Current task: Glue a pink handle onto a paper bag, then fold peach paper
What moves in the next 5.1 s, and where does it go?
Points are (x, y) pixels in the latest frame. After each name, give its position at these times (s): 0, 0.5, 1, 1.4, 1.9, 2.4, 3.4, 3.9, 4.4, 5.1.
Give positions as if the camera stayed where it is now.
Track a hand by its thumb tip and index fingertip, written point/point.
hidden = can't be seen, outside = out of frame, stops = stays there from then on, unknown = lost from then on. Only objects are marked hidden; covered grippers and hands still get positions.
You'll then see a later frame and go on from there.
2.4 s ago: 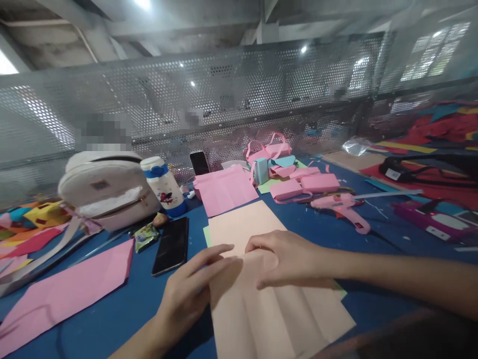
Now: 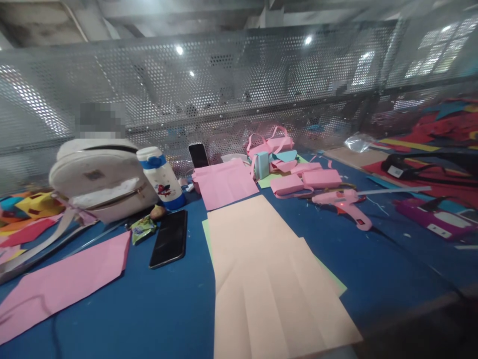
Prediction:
creased peach paper sheet: (276, 299) (276, 299) (275, 286) (265, 269) (257, 257) (257, 266) (257, 268) (245, 230) (226, 224) (223, 235)

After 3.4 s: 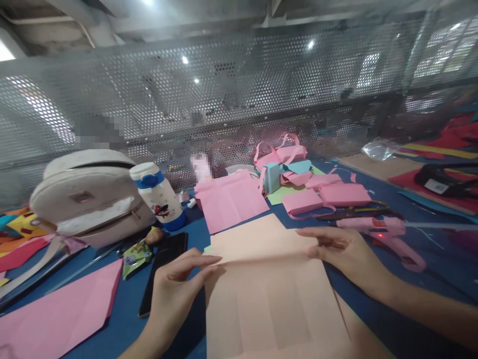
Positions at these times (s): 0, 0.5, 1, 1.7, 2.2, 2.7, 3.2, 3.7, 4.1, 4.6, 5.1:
creased peach paper sheet: (270, 304) (256, 256) (233, 253) (230, 268) (226, 261) (189, 238) (204, 227) (257, 278) (259, 282) (258, 292) (270, 271)
left hand: (217, 263)/(219, 261) (207, 252)/(210, 253) (218, 215)/(212, 221) (236, 214)/(226, 220) (226, 212)/(215, 216) (160, 187)/(158, 191) (152, 185)/(151, 185) (217, 245)/(216, 247) (229, 307)/(235, 261) outside/(257, 279) (218, 285)/(198, 219)
right hand: (302, 248)/(295, 234) (308, 243)/(296, 226) (282, 234)/(269, 216) (239, 232)/(243, 234) (243, 233)/(251, 238) (248, 226)/(257, 230) (267, 188)/(274, 198) (304, 264)/(288, 241) outside/(273, 282) (288, 331)/(257, 296) (286, 230)/(286, 240)

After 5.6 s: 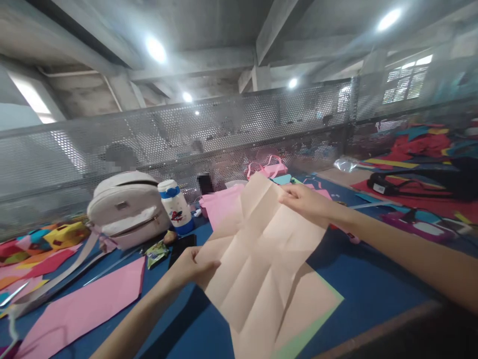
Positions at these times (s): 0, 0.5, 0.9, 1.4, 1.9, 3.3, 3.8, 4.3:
creased peach paper sheet: (258, 254) (249, 283) (264, 266) (261, 272) (257, 262) (267, 284) (275, 304) (268, 297)
left hand: (222, 260)/(218, 260) (218, 224)/(201, 230) (223, 220)/(215, 192) (231, 249)/(230, 252) (225, 243)/(226, 252) (241, 259)/(243, 256) (247, 261)/(239, 275) (225, 261)/(225, 269)
right hand: (278, 201)/(290, 204) (280, 223)/(261, 206) (263, 234)/(263, 231) (268, 239)/(263, 233) (270, 232)/(268, 229) (270, 240)/(265, 236) (247, 260)/(248, 263) (275, 238)/(278, 240)

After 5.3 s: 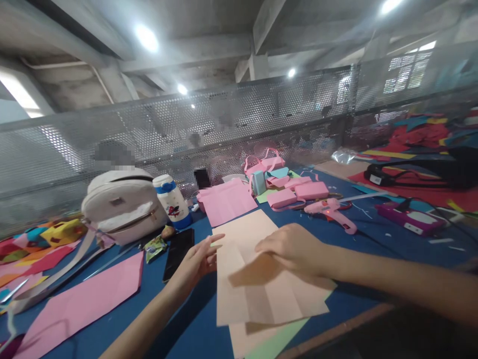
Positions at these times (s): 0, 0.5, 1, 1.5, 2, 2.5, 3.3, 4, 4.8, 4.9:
creased peach paper sheet: (265, 287) (258, 266) (261, 268) (261, 265) (262, 263) (265, 263) (251, 255) (261, 273) (261, 278) (261, 279)
left hand: (216, 238)/(226, 237) (234, 252)/(233, 248) (229, 246)/(230, 248) (230, 248)/(228, 248) (232, 242)/(229, 251) (233, 245)/(229, 247) (221, 256)/(220, 249) (219, 266)/(218, 259) (211, 280)/(218, 262) (211, 286)/(220, 269)
right hand: (271, 252)/(258, 254) (261, 213)/(269, 218) (258, 212)/(260, 216) (251, 213)/(251, 215) (255, 212)/(251, 218) (254, 210)/(250, 214) (266, 204)/(269, 208) (282, 239)/(284, 239) (284, 241)/(278, 238) (284, 240)/(278, 238)

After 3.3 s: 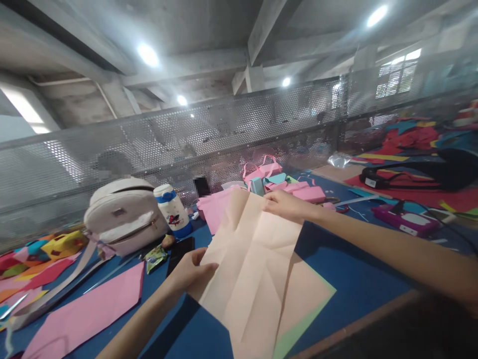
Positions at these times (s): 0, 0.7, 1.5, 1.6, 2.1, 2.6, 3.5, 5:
creased peach paper sheet: (250, 261) (260, 280) (260, 285) (261, 285) (256, 280) (240, 245) (267, 282) (275, 306)
left hand: (221, 263)/(220, 256) (219, 273)/(218, 267) (212, 288)/(218, 270) (212, 293)/(220, 276) (207, 285)/(212, 270) (210, 257)/(213, 248) (218, 278)/(228, 259) (240, 345)/(233, 293)
right hand: (263, 210)/(267, 214) (280, 244)/(282, 245) (282, 246)/(277, 244) (282, 245)/(277, 243) (276, 237)/(271, 236) (267, 232)/(260, 230) (282, 231)/(275, 203) (300, 296)/(287, 253)

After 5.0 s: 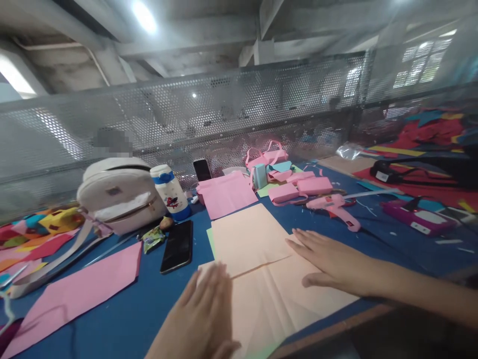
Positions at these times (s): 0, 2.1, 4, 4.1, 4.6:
creased peach paper sheet: (273, 294) (257, 277) (255, 279) (253, 281) (246, 272)
left hand: (235, 329)/(230, 279) (234, 311)/(252, 295) unknown

